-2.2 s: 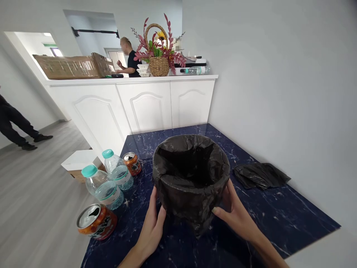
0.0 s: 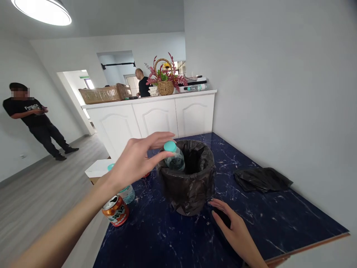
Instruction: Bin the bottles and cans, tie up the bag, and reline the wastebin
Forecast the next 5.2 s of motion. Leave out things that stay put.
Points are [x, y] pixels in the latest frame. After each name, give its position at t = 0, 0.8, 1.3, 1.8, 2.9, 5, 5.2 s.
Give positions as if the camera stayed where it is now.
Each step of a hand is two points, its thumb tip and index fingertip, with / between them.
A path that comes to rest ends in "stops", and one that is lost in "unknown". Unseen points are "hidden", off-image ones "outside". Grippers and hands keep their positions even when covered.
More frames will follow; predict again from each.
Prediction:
clear plastic bottle with teal cap: [126, 193] [126, 193] [126, 193] [126, 193] [126, 193] [168, 149] [186, 160]
black bin liner: [187, 173] [187, 173] [183, 163] [182, 167] stops
left hand: [176, 153]/[174, 135] [174, 153]/[174, 147] [166, 139]/[160, 143] [160, 138]/[162, 137] [168, 136]/[167, 138] [159, 152]/[166, 135] [187, 156]/[190, 150]
right hand: [214, 210]/[211, 200] [213, 211]/[210, 202] [213, 211]/[210, 203] [213, 211]/[209, 203] [214, 211]/[209, 204] [213, 213]/[208, 207] [213, 213]/[208, 207]

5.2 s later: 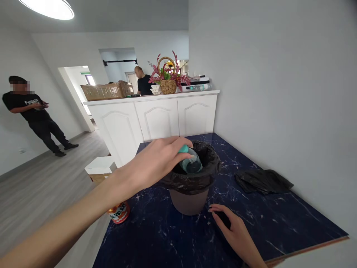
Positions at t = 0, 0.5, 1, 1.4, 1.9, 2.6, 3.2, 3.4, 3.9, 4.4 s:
clear plastic bottle with teal cap: [190, 160] [194, 174] [194, 174] [194, 174] [194, 174] [194, 174] [194, 174] [194, 174] [194, 174] hidden
orange soda can: [148, 167] [148, 167] [144, 166] [140, 123] [188, 164] [187, 164] hidden hidden hidden hidden
orange soda can: [119, 212] [119, 212] [119, 212] [119, 212] [119, 212] [119, 210] [195, 152] [196, 157] [194, 164] [194, 164]
black bin liner: [189, 171] [189, 171] [189, 171] [189, 171] [189, 171] [189, 171] [189, 171] [189, 171] [186, 166] [190, 160]
left hand: [193, 156]/[195, 149] [179, 137]/[186, 142] [151, 163]/[149, 156] [142, 127]/[134, 116] [188, 162]/[188, 150] [127, 203]/[126, 191] [198, 156]/[195, 139] [201, 160]/[201, 147] [160, 153]/[160, 168] [163, 146]/[160, 153]
right hand: [214, 213]/[209, 206] [215, 213]/[209, 207] [214, 213]/[209, 207] [215, 214]/[209, 207] [214, 213]/[210, 207] [214, 214]/[209, 207] [214, 213]/[209, 207] [215, 212]/[209, 207] [222, 165]/[215, 169] [220, 136]/[222, 131]

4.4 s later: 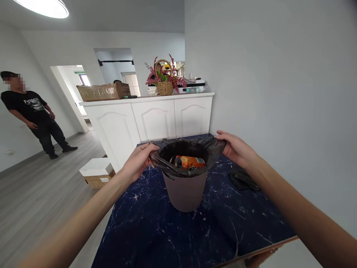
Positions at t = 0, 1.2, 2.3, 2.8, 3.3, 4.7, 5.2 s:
black bin liner: [186, 159] [193, 139] [82, 246] [115, 226] [126, 263] [141, 254] [122, 244]
left hand: [161, 146]/[158, 153] [155, 107]/[151, 113] [28, 132]/outside [107, 181]/[94, 175] [157, 222]/[154, 217] unknown
right hand: [214, 137]/[216, 132] [232, 105]/[239, 104] [178, 91]/[193, 99] [160, 153]/[162, 155] [128, 207]/[128, 204] [175, 213]/[170, 208] [183, 190]/[174, 197]

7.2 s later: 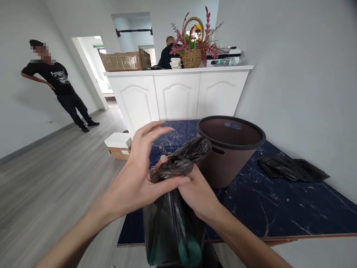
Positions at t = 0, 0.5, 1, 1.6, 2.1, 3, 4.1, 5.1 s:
black bin liner: [174, 212] [176, 206] [169, 195] [169, 197] [171, 202] [170, 204] [169, 209] [170, 214]
left hand: [180, 176]/[173, 141] [176, 183]/[175, 182] [160, 164]/[167, 170] [163, 161]/[161, 185] [169, 173]/[168, 190] [170, 177]/[174, 183] [159, 150]/[166, 164] [143, 163]/[143, 166]
right hand: [163, 168]/[155, 174] [166, 168]/[174, 184] [186, 144]/[178, 160] [181, 150]/[175, 162] [173, 175]/[178, 185] [172, 156]/[163, 154] [176, 159]/[169, 163] [189, 199]/[186, 188]

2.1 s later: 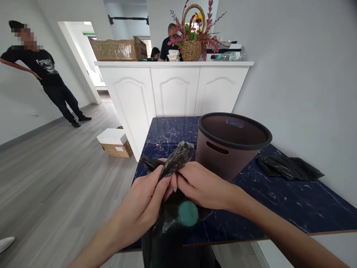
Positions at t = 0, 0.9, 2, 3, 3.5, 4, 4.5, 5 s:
black bin liner: [173, 212] [170, 214] [170, 221] [171, 225] [159, 223] [251, 159] [294, 130] [273, 132]
left hand: [169, 176]/[168, 195] [169, 179]/[174, 186] [158, 149]/[165, 166] [139, 164]/[139, 167] [133, 162]/[148, 164] [139, 166]/[146, 168] [157, 180]/[157, 184] [162, 179]/[161, 182]
right hand: [173, 177]/[179, 189] [173, 157]/[161, 154] [177, 160]/[170, 165] [192, 205]/[188, 191] [161, 196]/[173, 201] unknown

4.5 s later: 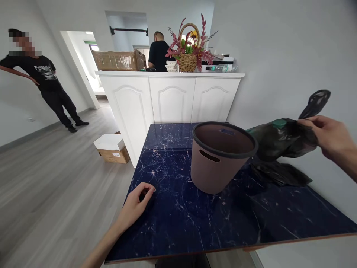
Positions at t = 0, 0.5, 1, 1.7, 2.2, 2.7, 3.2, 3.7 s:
black bin liner: [282, 139] [264, 140] [263, 140] [268, 140] stops
spare black bin liner: [281, 174] [281, 174] [281, 174] [268, 172] [240, 219] outside [243, 233] [219, 227]
left hand: [155, 188]/[155, 192] [160, 186]/[159, 189] [162, 184]/[160, 187] [162, 186]/[160, 187] [183, 211]/[181, 208] [225, 226]/[213, 242] [215, 218]/[212, 237] [172, 192]/[168, 193]
right hand: [298, 122]/[297, 124] [272, 134]/[273, 135] [288, 135]/[292, 134] [261, 185]/[256, 179] [245, 223]/[233, 218] [252, 211]/[239, 201] [238, 234]/[232, 240] [255, 227]/[247, 240]

